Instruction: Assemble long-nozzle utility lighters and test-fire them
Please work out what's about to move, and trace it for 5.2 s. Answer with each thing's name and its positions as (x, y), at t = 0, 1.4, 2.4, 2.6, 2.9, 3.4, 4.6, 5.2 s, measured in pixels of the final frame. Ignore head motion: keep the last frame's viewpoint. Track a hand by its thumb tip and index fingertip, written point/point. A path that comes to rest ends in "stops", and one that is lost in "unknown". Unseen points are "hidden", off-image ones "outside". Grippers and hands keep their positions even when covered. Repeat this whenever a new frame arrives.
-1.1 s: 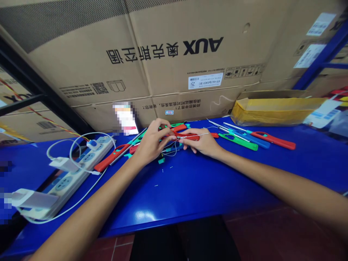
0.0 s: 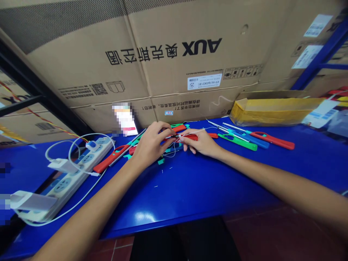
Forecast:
left hand: (174, 137)/(176, 136) (172, 135)/(175, 135) (177, 140)/(175, 140) (176, 139)/(177, 138) (175, 139)/(177, 138) (175, 139)/(176, 142) (174, 140)/(176, 140) (160, 132)/(161, 132)
right hand: (179, 138)/(178, 141) (178, 144)/(176, 139) (180, 140)/(178, 139) (180, 139)/(178, 137) (179, 140)/(177, 138) (179, 141)/(177, 139) (180, 140)/(177, 140) (187, 132)/(183, 130)

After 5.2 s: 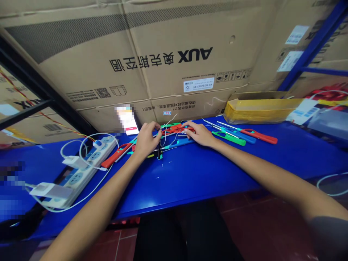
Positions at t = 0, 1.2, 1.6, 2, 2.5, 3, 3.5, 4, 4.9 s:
red lighter casing with white wires: (182, 129) (181, 133) (180, 132) (182, 135) (182, 136) (182, 136) (181, 134) stops
left hand: (160, 130)/(160, 130) (176, 138)/(176, 138) (172, 134)/(173, 135) (175, 136)/(176, 137) (176, 137)/(177, 138) (175, 138)/(178, 137) (176, 139)/(177, 137) stops
right hand: (184, 130)/(181, 128) (179, 134)/(177, 133) (182, 129)/(180, 132) (181, 128)/(178, 134) (180, 129)/(177, 136) (180, 134)/(175, 135) stops

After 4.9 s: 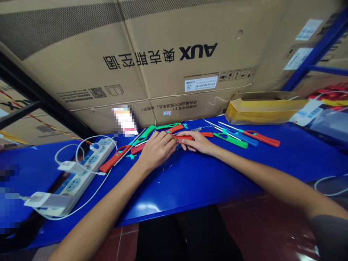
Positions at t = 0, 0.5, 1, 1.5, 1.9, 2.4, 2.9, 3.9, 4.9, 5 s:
red lighter casing with white wires: (184, 138) (183, 137) (182, 138) (182, 137) (183, 136) (184, 134) (184, 135) (188, 132) (185, 132) (185, 131)
left hand: (177, 144)/(176, 143) (176, 142)/(175, 142) (176, 141)/(176, 141) (175, 143)/(177, 141) (175, 146)/(177, 143) (176, 147)/(178, 139) (169, 140)/(169, 145) (153, 134)/(149, 135) (166, 128)/(165, 132) (168, 130)/(167, 134)
right hand: (180, 141)/(174, 139) (179, 140)/(174, 138) (179, 141)/(174, 139) (180, 140)/(176, 137) (181, 138)/(177, 136) (182, 135)/(178, 136) (182, 137)/(177, 134) (187, 134)/(182, 132) stops

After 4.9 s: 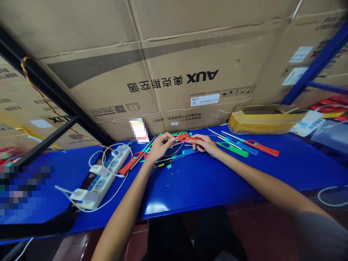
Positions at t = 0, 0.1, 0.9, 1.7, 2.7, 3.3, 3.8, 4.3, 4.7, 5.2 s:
left hand: (175, 138)/(174, 141) (177, 139)/(175, 143) (179, 143)/(180, 145) (180, 143)/(180, 145) (182, 144)/(182, 145) (182, 144)/(183, 144) (182, 144)/(183, 144) (183, 143)/(183, 144) (183, 143)/(184, 144) (186, 146)/(188, 146)
right hand: (193, 141)/(190, 140) (193, 141)/(190, 140) (191, 144)/(187, 141) (190, 145)/(186, 142) (190, 146)/(185, 144) stops

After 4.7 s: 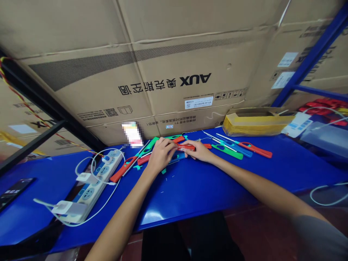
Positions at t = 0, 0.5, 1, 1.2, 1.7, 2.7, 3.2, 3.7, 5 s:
left hand: (177, 147)/(178, 148) (181, 151)/(183, 150) (180, 152)/(186, 151) (180, 154)/(188, 152) (182, 153)/(186, 153) (183, 152)/(183, 153) (179, 151)/(181, 151) (181, 151)/(183, 152) (174, 147)/(176, 145)

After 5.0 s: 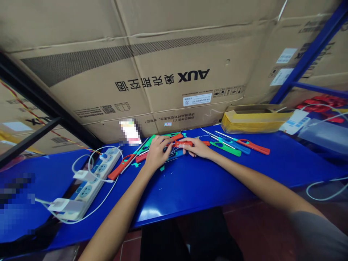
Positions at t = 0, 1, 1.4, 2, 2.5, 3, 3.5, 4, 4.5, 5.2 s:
red lighter casing with white wires: (184, 144) (191, 136) (187, 141) (185, 145) (185, 143) (185, 144) stops
left hand: (172, 144)/(175, 142) (169, 143)/(169, 146) (170, 146)/(171, 145) (172, 148)/(171, 146) (175, 149)/(174, 149) (175, 149)/(173, 146) (174, 148)/(170, 147) (175, 150)/(171, 148) (175, 150)/(170, 146) (173, 147)/(173, 148)
right hand: (181, 146)/(177, 143) (188, 136)/(185, 134) (187, 143)/(182, 140) (185, 144)/(180, 141) (184, 144)/(179, 141) (184, 146)/(179, 143) stops

